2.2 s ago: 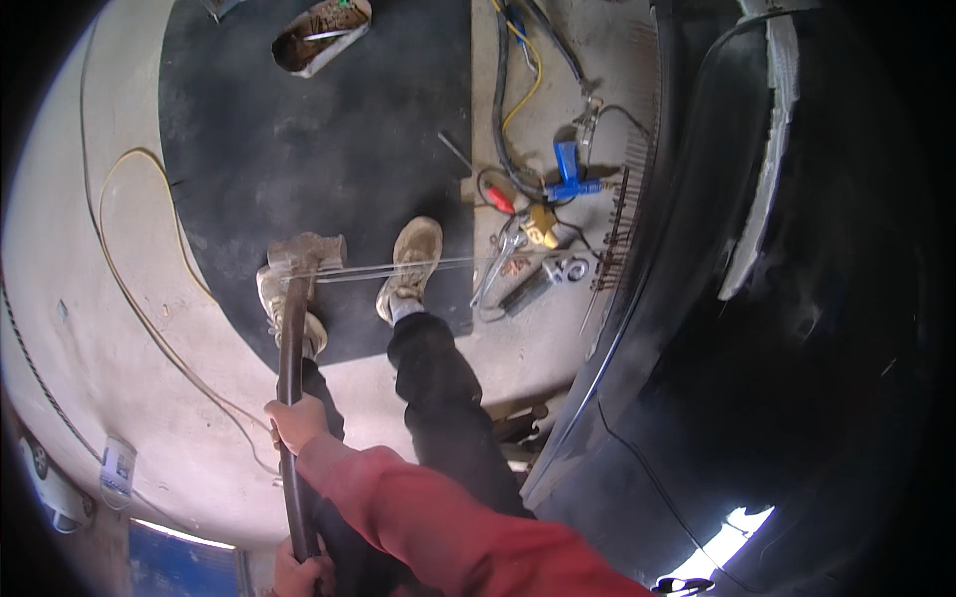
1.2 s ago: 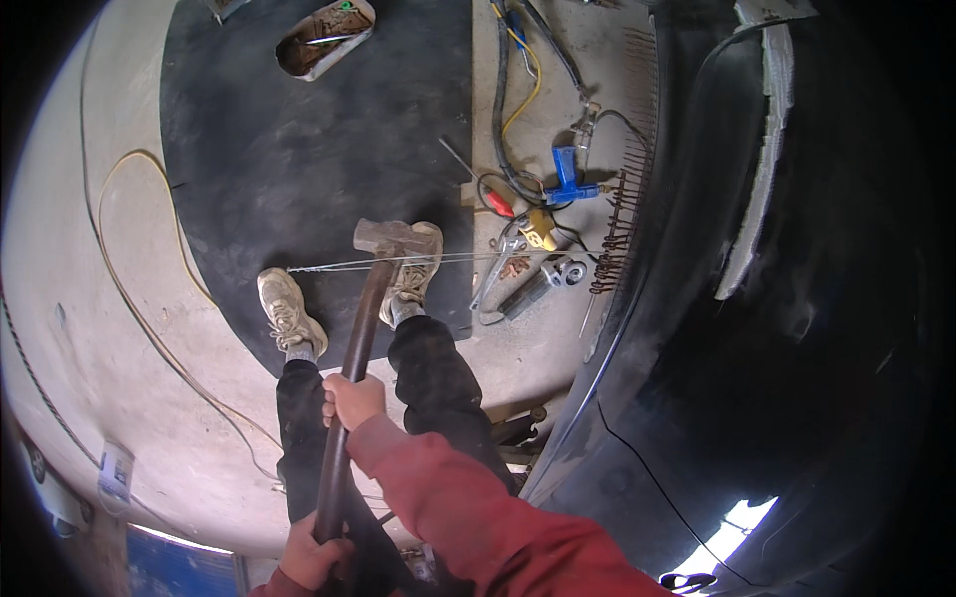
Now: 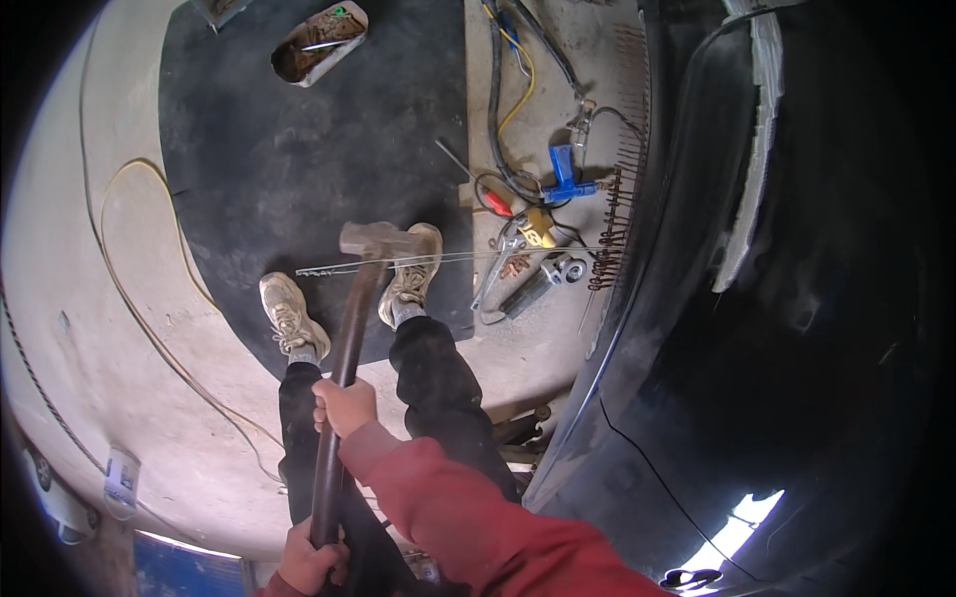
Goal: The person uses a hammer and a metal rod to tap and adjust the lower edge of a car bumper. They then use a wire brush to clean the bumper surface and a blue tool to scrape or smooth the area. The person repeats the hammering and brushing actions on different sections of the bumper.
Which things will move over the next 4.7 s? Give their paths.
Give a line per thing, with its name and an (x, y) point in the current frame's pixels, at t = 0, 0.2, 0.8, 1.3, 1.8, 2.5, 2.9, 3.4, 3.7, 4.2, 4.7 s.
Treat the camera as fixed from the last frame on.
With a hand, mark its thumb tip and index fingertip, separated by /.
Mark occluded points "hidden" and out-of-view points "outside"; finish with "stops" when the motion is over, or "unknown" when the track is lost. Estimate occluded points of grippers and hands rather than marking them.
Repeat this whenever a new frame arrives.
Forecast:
long-handled sledgehammer: (345, 355) (279, 375) (280, 366) (272, 350) (277, 350) (284, 346) (300, 353) (296, 351) (284, 340) (279, 328) (221, 289)
steel wire loop: (445, 258) (430, 271) (440, 252) (439, 246) (444, 245) (446, 243) (446, 251) (444, 252) (442, 247) (434, 211) (424, 189)
thin metal rod: (605, 251) (605, 251) (605, 251) (599, 250) (595, 255) (612, 238) (609, 238) (595, 281) (585, 301) (520, 421) (482, 429)
left hand: (341, 553)/(335, 540) (314, 557)/(312, 549) (310, 540)/(304, 530) (297, 538)/(290, 526) (293, 532)/(287, 520) (298, 519)/(291, 506) (315, 515)/(307, 500) (309, 514)/(301, 499) (296, 510)/(286, 497) (268, 496)/(261, 484) (180, 408)/(172, 400)
right hand: (312, 383)/(321, 391) (263, 405)/(270, 417) (497, 325)/(483, 330) (581, 325)/(574, 322) (577, 329)/(569, 326) (578, 296)/(576, 291) (577, 296)/(569, 306) (566, 331)/(559, 340) (560, 347)/(553, 354) (500, 451)/(490, 466) (456, 458)/(451, 470)

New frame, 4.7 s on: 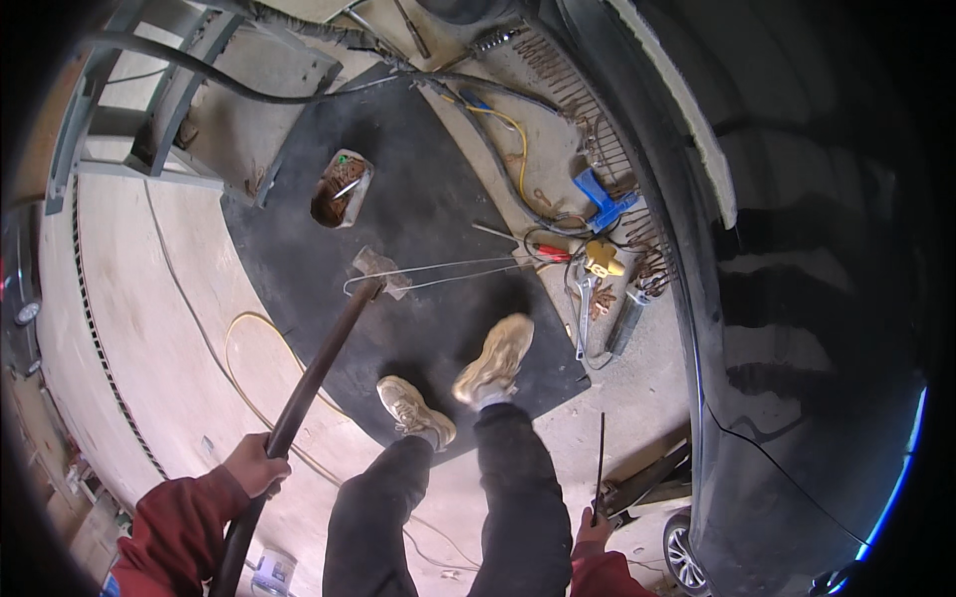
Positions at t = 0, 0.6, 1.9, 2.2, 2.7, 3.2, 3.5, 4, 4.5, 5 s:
long-handled sledgehammer: (311, 384) (344, 238) (384, 191) stops
steel wire loop: (456, 270) (475, 187) (462, 193) stops
thin metal rod: (600, 472) (542, 369) (477, 316) stops
bunch of copper pull tabs: hidden hidden (645, 282) (653, 282) (655, 288) (614, 282) (640, 292) (646, 286) (614, 284) (632, 278)
left hand: (287, 468)/(281, 463) (309, 325)/(300, 324) (386, 155)/(378, 163) (449, 357)/(460, 349) (414, 351)/(427, 343) (420, 352)/(433, 345) (414, 352)/(428, 346) (406, 353)/(420, 348) stops
right hand: (587, 508)/(586, 522) (550, 402)/(556, 411) (644, 294)/(628, 286) (650, 286)/(633, 285) (666, 296)/(638, 295) (631, 291)/(620, 279) (645, 281)/(630, 287) (657, 290)/(637, 286) (632, 292)/(623, 278) (656, 277)/(626, 283)

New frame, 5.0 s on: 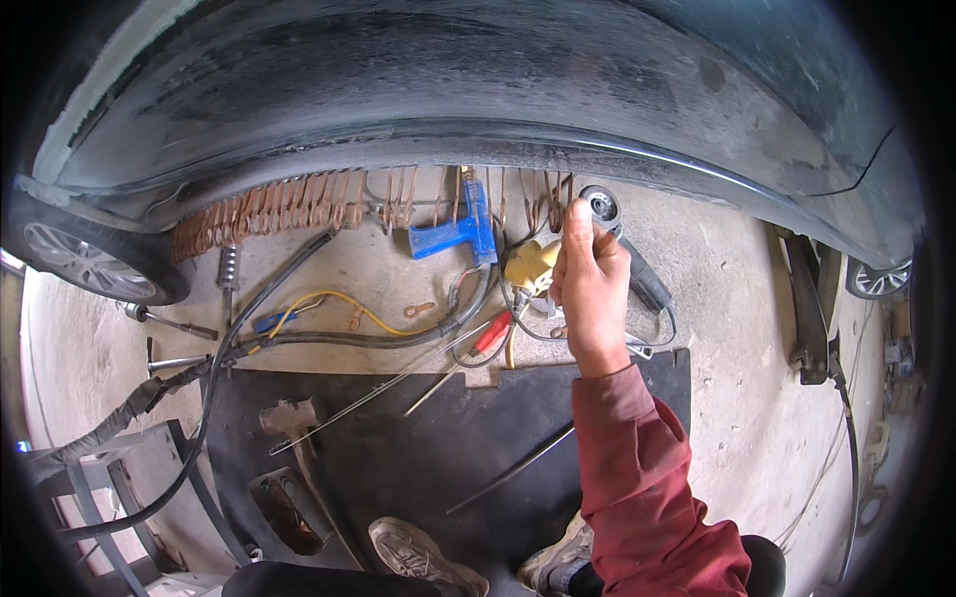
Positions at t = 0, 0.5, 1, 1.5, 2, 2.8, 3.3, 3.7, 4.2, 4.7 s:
bunch of copper pull tabs: (565, 246) (571, 216) (450, 380) (278, 502) hidden hidden hidden hidden hidden hidden
bunch of copper pull tabs: hidden hidden hidden hidden (515, 205) (558, 201) (562, 201) (567, 203) (563, 256) (556, 209)
right hand: (579, 201)/(570, 260) (584, 202)/(572, 238) (440, 356)/(431, 370) (267, 520)/(273, 523) (550, 256)/(508, 262) (567, 198)/(556, 242) (571, 199)/(565, 238) (579, 195)/(565, 242) (585, 248)/(566, 279) (560, 208)/(560, 234)

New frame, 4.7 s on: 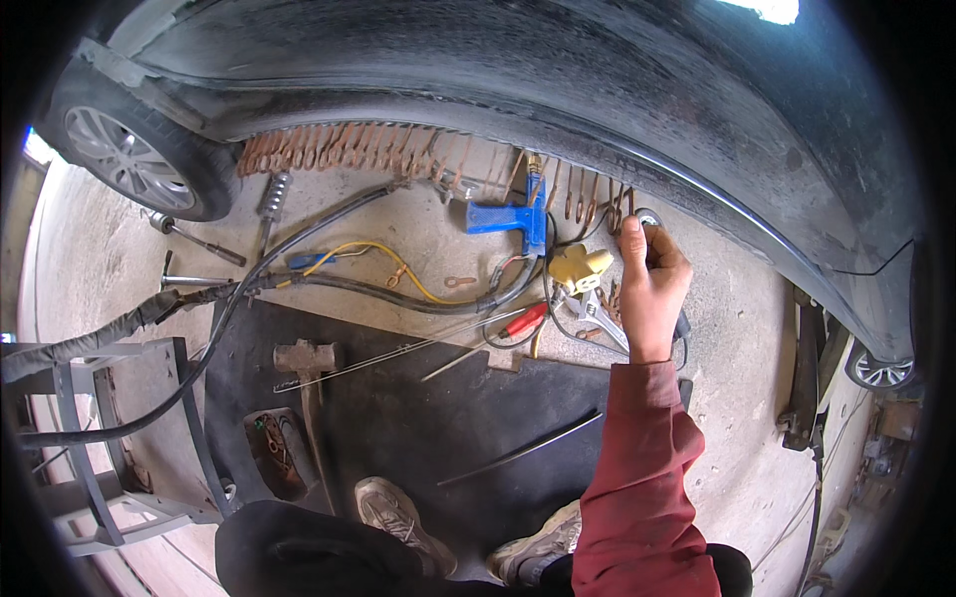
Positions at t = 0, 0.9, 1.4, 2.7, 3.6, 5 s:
bunch of copper pull tabs: (627, 221) (623, 255) (616, 224) (624, 281) (580, 288) (597, 220)
left hand: outside outside outside outside outside (496, 209)/(515, 230)
right hand: (633, 222)/(623, 244) (644, 240)/(610, 259) (623, 208)/(602, 237) (636, 243)/(624, 261) (591, 252)/(569, 243) (609, 203)/(593, 244)

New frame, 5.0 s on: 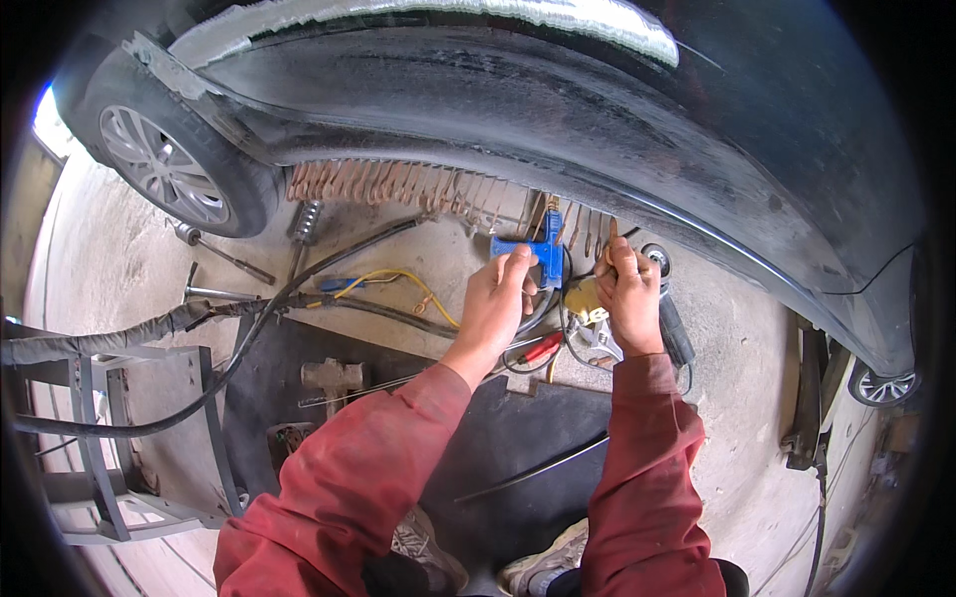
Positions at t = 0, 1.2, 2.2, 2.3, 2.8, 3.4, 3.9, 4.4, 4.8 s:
bunch of copper pull tabs: (611, 257) (605, 259) (593, 296) (596, 292) (593, 265) (598, 263) (576, 246) (560, 295) (558, 242)
left hand: (525, 246)/(540, 265) (565, 238)/(554, 254) (568, 238)/(553, 255) (564, 235)/(551, 255) (551, 248)/(543, 264) (530, 250)/(527, 265) (509, 255)/(509, 273) (497, 253)/(503, 271) (495, 255)/(498, 273)
right hand: (622, 241)/(607, 278) (615, 241)/(602, 260) (596, 275)/(585, 272) (598, 256)/(591, 273) (600, 236)/(586, 253) (578, 237)/(572, 265) (572, 225)/(567, 246) (569, 252)/(553, 263) (549, 225)/(555, 249)

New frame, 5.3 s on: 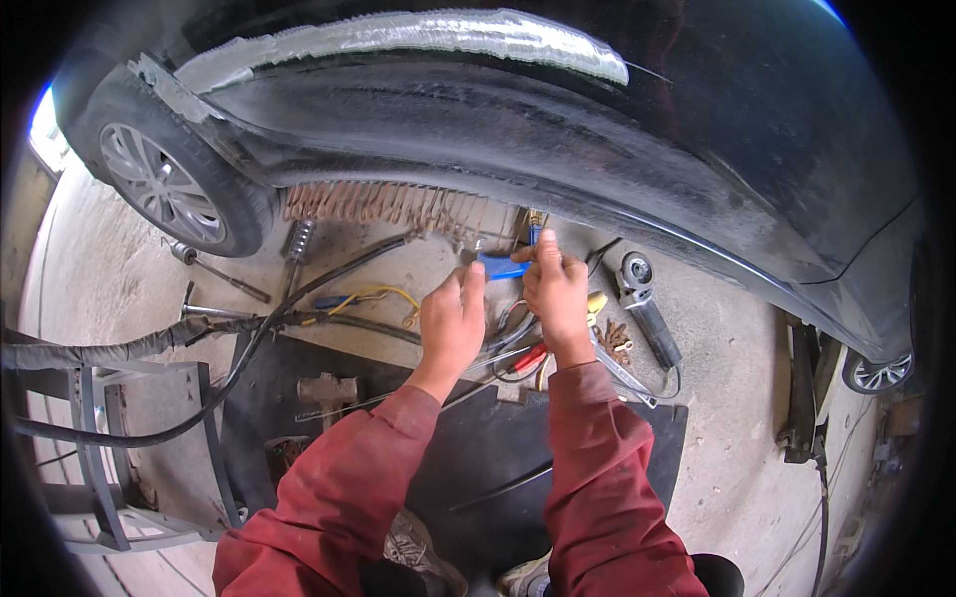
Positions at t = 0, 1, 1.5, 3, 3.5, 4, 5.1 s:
bunch of copper pull tabs: (538, 261) (547, 270) (537, 255) (529, 243) (571, 254) (522, 285) (505, 269)
left hand: (477, 269)/(482, 287) (481, 266)/(485, 286) (470, 268)/(476, 285) (462, 270)/(468, 290) (472, 272)/(477, 289) (469, 274)/(474, 293) (449, 274)/(459, 293)
right hand: (541, 236)/(522, 261) (526, 254)/(515, 262) (512, 232)/(508, 260) (507, 224)/(501, 252) (558, 237)/(552, 257) (525, 237)/(517, 257) (519, 224)/(510, 252)

